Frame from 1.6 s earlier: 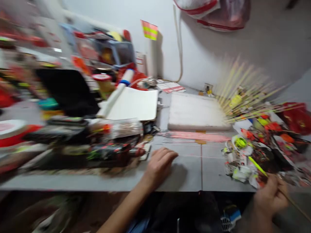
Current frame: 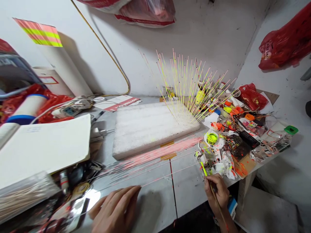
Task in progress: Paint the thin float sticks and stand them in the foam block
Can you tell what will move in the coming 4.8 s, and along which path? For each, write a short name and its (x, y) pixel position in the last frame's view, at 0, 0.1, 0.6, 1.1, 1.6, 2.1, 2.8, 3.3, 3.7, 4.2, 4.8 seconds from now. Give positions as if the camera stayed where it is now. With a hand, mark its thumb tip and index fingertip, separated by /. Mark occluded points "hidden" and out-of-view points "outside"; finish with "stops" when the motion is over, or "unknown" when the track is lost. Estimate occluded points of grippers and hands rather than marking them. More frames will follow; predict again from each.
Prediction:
paintbrush with neon yellow tip: (214, 194) (214, 194) (207, 198) (204, 198) (205, 196) (198, 203) (198, 199) (187, 208) (189, 206) (179, 212) (177, 211)
thin pink float stick: (158, 179) (158, 179) (156, 180) (154, 182) (154, 182) (153, 182) (152, 184) (151, 185) (150, 186) (149, 187) (148, 189)
left hand: (135, 195)/(140, 189) (136, 195)/(141, 189) (134, 194)/(139, 189) (134, 193)/(140, 189) (134, 193)/(140, 189) (133, 194)/(139, 189) (132, 195)/(139, 191) (131, 196)/(139, 192) (131, 196)/(138, 193) (130, 198)/(138, 193) (130, 199)/(139, 194)
right hand: (208, 181)/(205, 180) (208, 180)/(206, 180) (202, 187)/(200, 187) (199, 185)/(196, 186) (201, 185)/(198, 185) (193, 192)/(191, 193) (193, 190)/(190, 190) (182, 198)/(179, 199) (183, 196)/(181, 196) (176, 204)/(172, 206) (172, 203)/(170, 203)

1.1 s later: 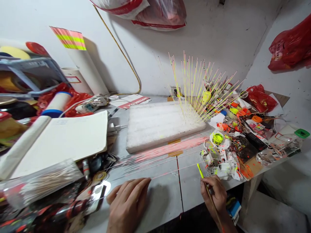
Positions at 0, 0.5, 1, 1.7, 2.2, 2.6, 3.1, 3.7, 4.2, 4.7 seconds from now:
paintbrush with neon yellow tip: (209, 194) (210, 193) (203, 198) (203, 195) (193, 202) (194, 201) (185, 205) (184, 204) (175, 211) (172, 210)
thin pink float stick: (163, 175) (163, 175) (162, 175) (161, 177) (160, 177) (160, 179) (159, 179) (158, 181) stops
left hand: (146, 184)/(151, 180) (145, 184)/(150, 180) (144, 184)/(149, 180) (144, 185)/(149, 182) (142, 186)/(149, 183) (142, 186)/(149, 183) (142, 187)/(149, 184) (141, 188)/(149, 184) stops
right hand: (205, 182)/(202, 182) (206, 182)/(203, 182) (199, 187)/(196, 189) (199, 186)/(196, 186) (188, 193)/(185, 193) (189, 191)/(187, 190) (183, 198)/(179, 199) (179, 196)/(177, 196) (172, 204)/(168, 207) (168, 201)/(165, 203)

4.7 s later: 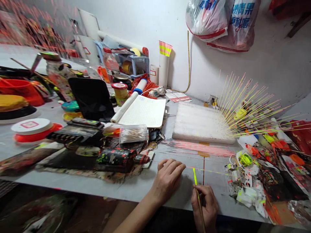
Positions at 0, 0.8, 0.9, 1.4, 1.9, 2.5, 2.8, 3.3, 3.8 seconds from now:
paintbrush with neon yellow tip: (199, 199) (189, 198) (189, 198) (191, 196) (185, 200) (177, 199) (180, 197) (178, 198) (166, 197)
thin pink float stick: (191, 168) (188, 168) (188, 167) (189, 168) (183, 168) (179, 167) (179, 166) (178, 167) (174, 166)
left hand: (180, 168)/(186, 168) (177, 167)/(183, 168) (177, 168)/(183, 168) (177, 168)/(183, 168) (166, 167)/(173, 167) (161, 167)/(169, 166) (161, 167)/(169, 166) (160, 167)/(168, 166) (155, 166)/(165, 165)
right hand: (196, 190)/(194, 189) (187, 190)/(184, 189) (187, 190)/(184, 188) (189, 190)/(187, 188) (183, 197)/(180, 196) (176, 190)/(173, 189) (178, 190)/(176, 188) (177, 195)/(174, 193) (167, 190)/(163, 188)

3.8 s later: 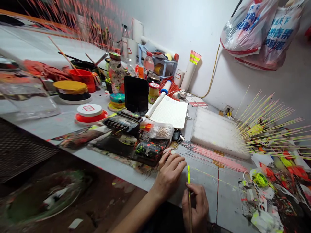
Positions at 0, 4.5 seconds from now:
paintbrush with neon yellow tip: (190, 198) (265, 215)
left hand: (180, 165)/(187, 166) (201, 152)/(200, 156)
right hand: (190, 191)/(187, 188) (263, 213)/(262, 210)

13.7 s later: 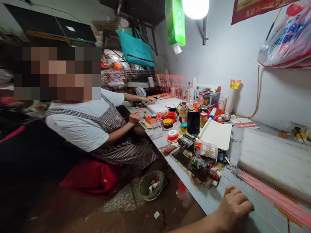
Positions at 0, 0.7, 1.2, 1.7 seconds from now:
thin pink float stick: (253, 203) (248, 195) (248, 199) (261, 206)
left hand: (248, 208)/(250, 210) (250, 207)/(249, 209) (252, 210)/(252, 210) (245, 200)/(255, 206)

